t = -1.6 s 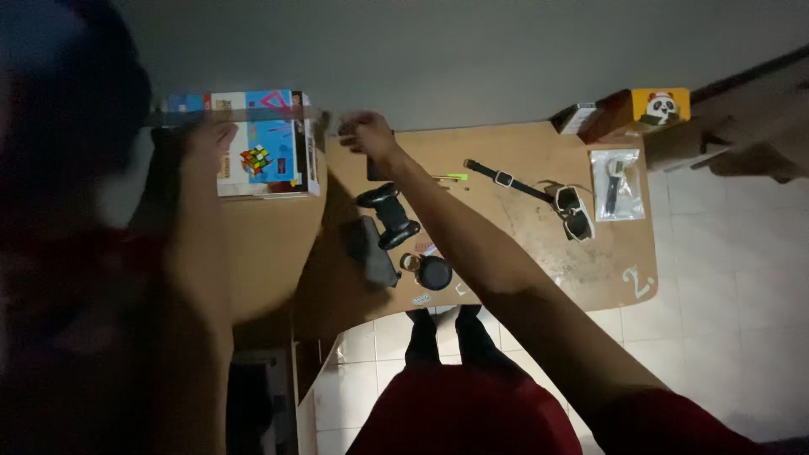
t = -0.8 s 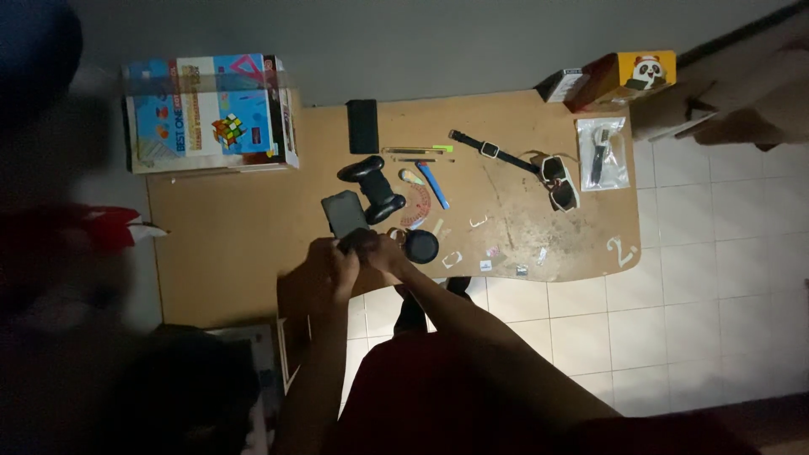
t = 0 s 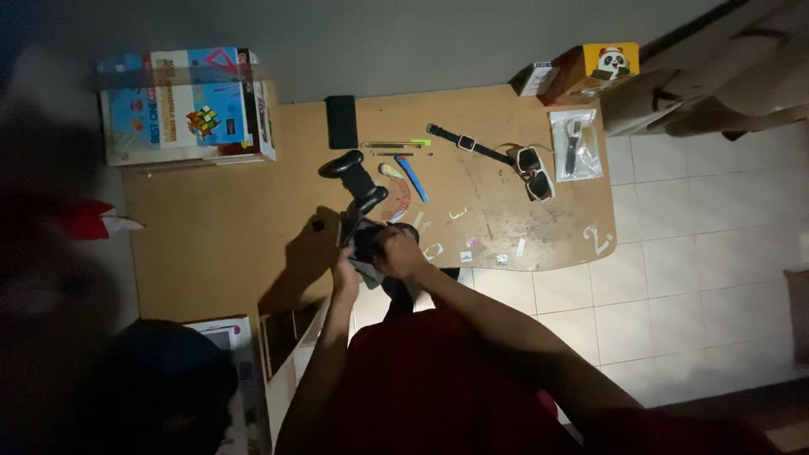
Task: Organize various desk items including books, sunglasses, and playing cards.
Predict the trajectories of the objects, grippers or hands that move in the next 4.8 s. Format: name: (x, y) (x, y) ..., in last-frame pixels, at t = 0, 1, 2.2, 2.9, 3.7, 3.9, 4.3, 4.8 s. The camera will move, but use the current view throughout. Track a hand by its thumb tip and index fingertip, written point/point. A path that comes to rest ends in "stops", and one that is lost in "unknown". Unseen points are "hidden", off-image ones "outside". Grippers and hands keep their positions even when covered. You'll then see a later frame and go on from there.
dark gray zip pencil pouch: (362, 248) (361, 290) (359, 276) (372, 263) (375, 264) (373, 266) (374, 257) (387, 240)
round black case: (407, 234) (407, 241) (484, 194) stops
small tape roll: (378, 234) (378, 234) (384, 234) (379, 253) hidden hidden hidden hidden
blue pen-shaped cutter: (412, 178) (412, 178) (412, 178) (412, 178) (412, 178) (420, 176) (422, 175) (392, 231)
left hand: (350, 244)/(355, 244) (347, 287)/(337, 276) (337, 269)/(336, 262) (350, 252)/(350, 244) (354, 256)/(369, 251) (352, 258)/(359, 248) (349, 247)/(361, 238) (361, 225)/(375, 220)
right hand: (376, 261)/(378, 246) (401, 268)/(410, 223) (390, 249)/(387, 238) (380, 255)/(379, 256) (417, 197)/(420, 193) (433, 187)/(438, 192) (427, 196)/(431, 193) (412, 243)/(412, 237)

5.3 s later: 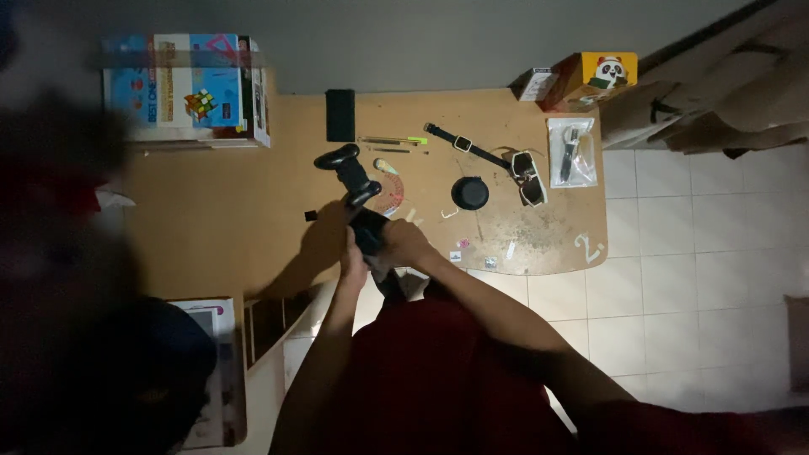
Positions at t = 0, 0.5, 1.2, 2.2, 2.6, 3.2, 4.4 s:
dark gray zip pencil pouch: (369, 235) (368, 228) (361, 248) (344, 265) (361, 247) (353, 254) (345, 275)
left hand: (348, 226)/(362, 224) (345, 221)/(351, 220) (341, 238)/(353, 229) (321, 239)/(340, 232) (337, 229)/(349, 224) (328, 237)/(344, 236) (322, 261)/(339, 251)
right hand: (382, 254)/(393, 245) (375, 261)/(397, 243) (370, 236)/(380, 226) (396, 200)/(403, 182) (376, 218)/(374, 218) (392, 212)/(398, 201) (374, 160)/(374, 137)

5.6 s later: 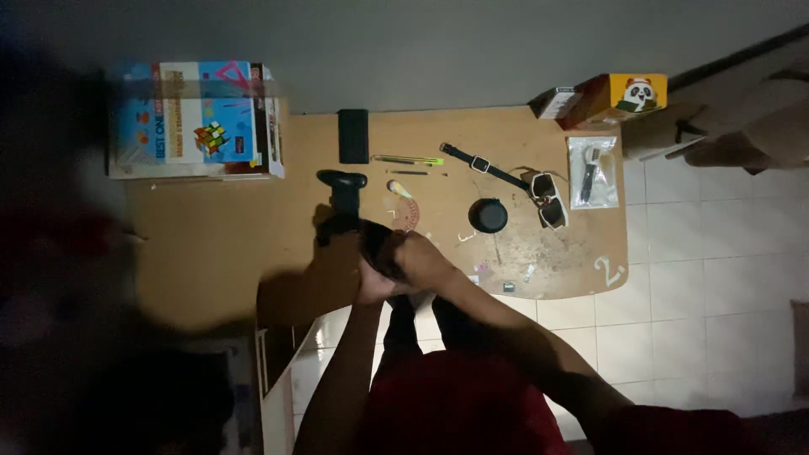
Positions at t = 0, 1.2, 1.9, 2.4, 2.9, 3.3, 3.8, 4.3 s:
dark gray zip pencil pouch: (380, 250) (386, 243) (377, 244) (384, 254) (359, 265) (371, 254) (384, 235) (388, 235)
dark pencil: (417, 173) (409, 266) hidden hidden hidden hidden hidden hidden
bunch of thin pens: (406, 159) (406, 159) (406, 159) (406, 159) (401, 151) (404, 153) (416, 243) (409, 251)
left hand: (363, 247)/(378, 244) (366, 232)/(381, 227) (361, 236)/(374, 230) (361, 241)/(376, 238) (336, 242)/(353, 234) (343, 238)/(358, 229) (359, 219)/(378, 216) (364, 223)/(383, 214)
right hand: (394, 269)/(386, 257) (413, 256)/(422, 252) (406, 274)/(416, 271) (400, 226)/(394, 223) (419, 154)/(421, 137) (423, 166)/(428, 162) (449, 239)/(454, 232) (414, 262)/(431, 254)

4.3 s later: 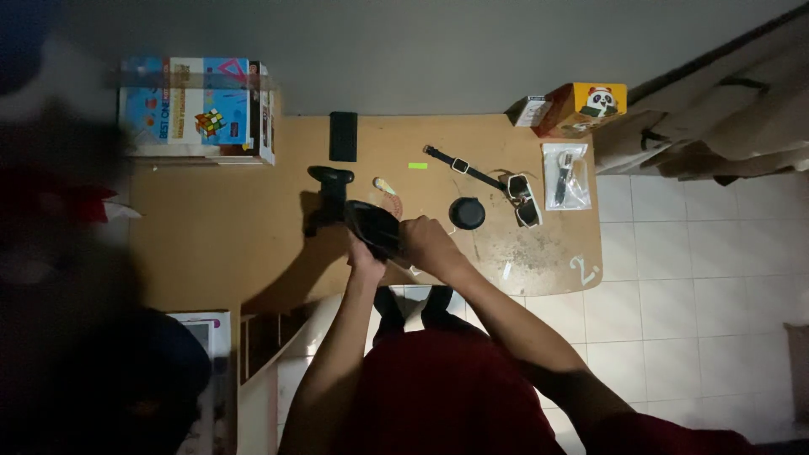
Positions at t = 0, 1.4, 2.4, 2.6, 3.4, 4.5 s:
dark gray zip pencil pouch: (374, 230) (385, 237) (385, 244) (383, 253) (355, 277) (370, 229)
left hand: (351, 218)/(370, 209) (369, 220)/(394, 218) (365, 226)/(393, 220) (362, 240)/(388, 233) (335, 273)/(338, 253) (353, 217)/(370, 211)
right hand: (396, 250)/(413, 243) (407, 251)/(409, 247) (406, 265)/(411, 254) (403, 279)/(410, 265) (391, 202)/(392, 191) (386, 240)/(396, 241)

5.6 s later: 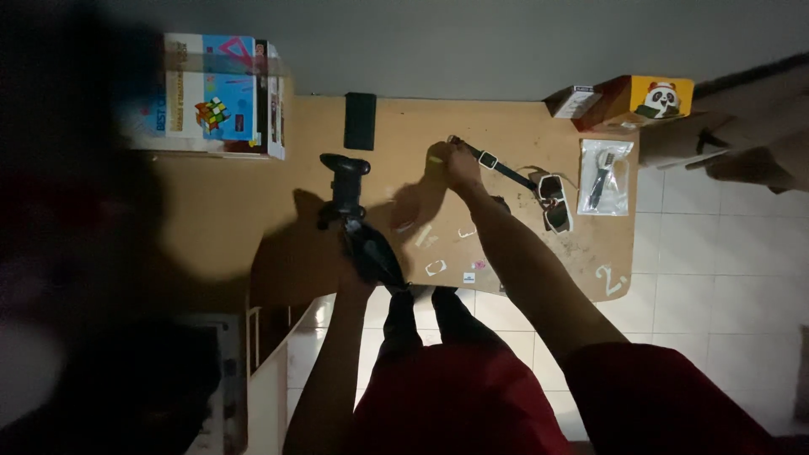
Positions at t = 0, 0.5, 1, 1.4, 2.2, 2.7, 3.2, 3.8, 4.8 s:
dark gray zip pencil pouch: (373, 255) (377, 238) (356, 278) (348, 284) (351, 279) (353, 278) (355, 277) stops
neon green sticky tabs: (436, 159) (382, 252) hidden hidden hidden hidden hidden hidden hidden
left hand: (354, 231)/(369, 226) (354, 232)/(375, 222) (333, 262)/(353, 254) (320, 262)/(337, 256) (325, 262)/(341, 252) (327, 261)/(344, 251) stops
right hand: (444, 162)/(449, 146) (394, 270)/(399, 260) (402, 233)/(407, 209) (396, 214)/(418, 190) (394, 201)/(426, 185) (401, 200)/(426, 185) (397, 202)/(416, 177) (403, 213)/(398, 172) (399, 209)/(399, 171)

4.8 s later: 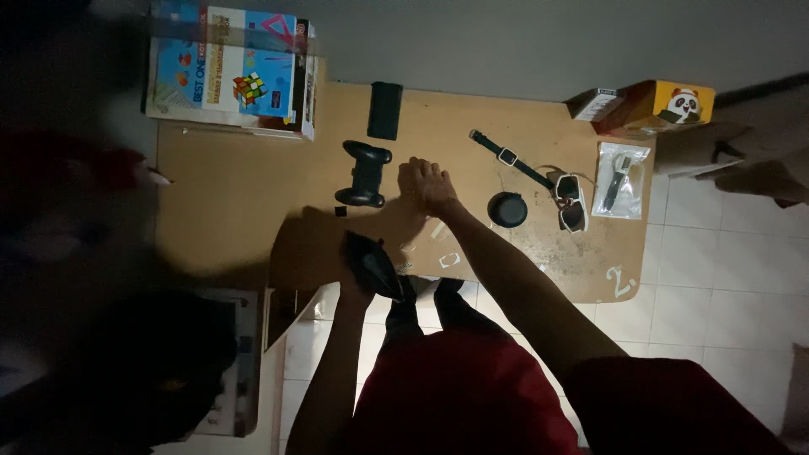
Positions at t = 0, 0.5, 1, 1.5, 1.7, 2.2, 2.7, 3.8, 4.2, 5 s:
dark gray zip pencil pouch: (372, 265) (379, 256) (409, 236) (396, 250) (397, 253) (385, 258) (358, 294) (415, 254) (422, 213) (467, 210)
translucent pink protractor: (423, 197) (433, 193) (434, 252) (413, 260) hidden hidden hidden hidden hidden hidden
left hand: (342, 247)/(360, 236) (353, 237)/(372, 231) (383, 212)/(402, 212) (369, 234)/(397, 230) (367, 235)/(393, 228) (360, 244)/(382, 239) (328, 272)/(351, 269) (380, 222)/(406, 221) (386, 192)/(407, 184) (502, 227)/(501, 218)
right hand: (411, 201)/(412, 162) (430, 198)/(439, 196) (440, 247)/(444, 249) (420, 276)/(419, 273) (416, 280)/(420, 276) (397, 287)/(398, 283) (413, 207)/(415, 195) (424, 266)/(439, 245) (467, 255)/(471, 247) (500, 232)/(502, 227)

